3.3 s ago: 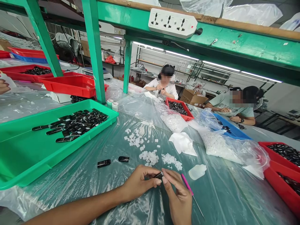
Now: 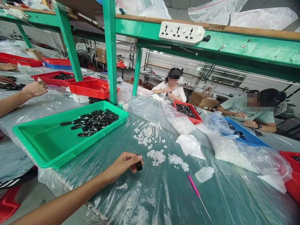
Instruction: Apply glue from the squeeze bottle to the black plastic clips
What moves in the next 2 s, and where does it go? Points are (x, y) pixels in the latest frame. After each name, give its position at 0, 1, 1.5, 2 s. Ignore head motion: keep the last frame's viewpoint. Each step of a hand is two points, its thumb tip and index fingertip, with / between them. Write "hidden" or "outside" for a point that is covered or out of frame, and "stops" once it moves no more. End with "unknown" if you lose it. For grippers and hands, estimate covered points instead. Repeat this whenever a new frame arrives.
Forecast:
black plastic clip: (139, 165) (151, 164) (152, 156) (158, 161)
left hand: (142, 156)/(144, 167) (157, 159)/(156, 167) (160, 160)/(157, 162) (163, 165)/(164, 166)

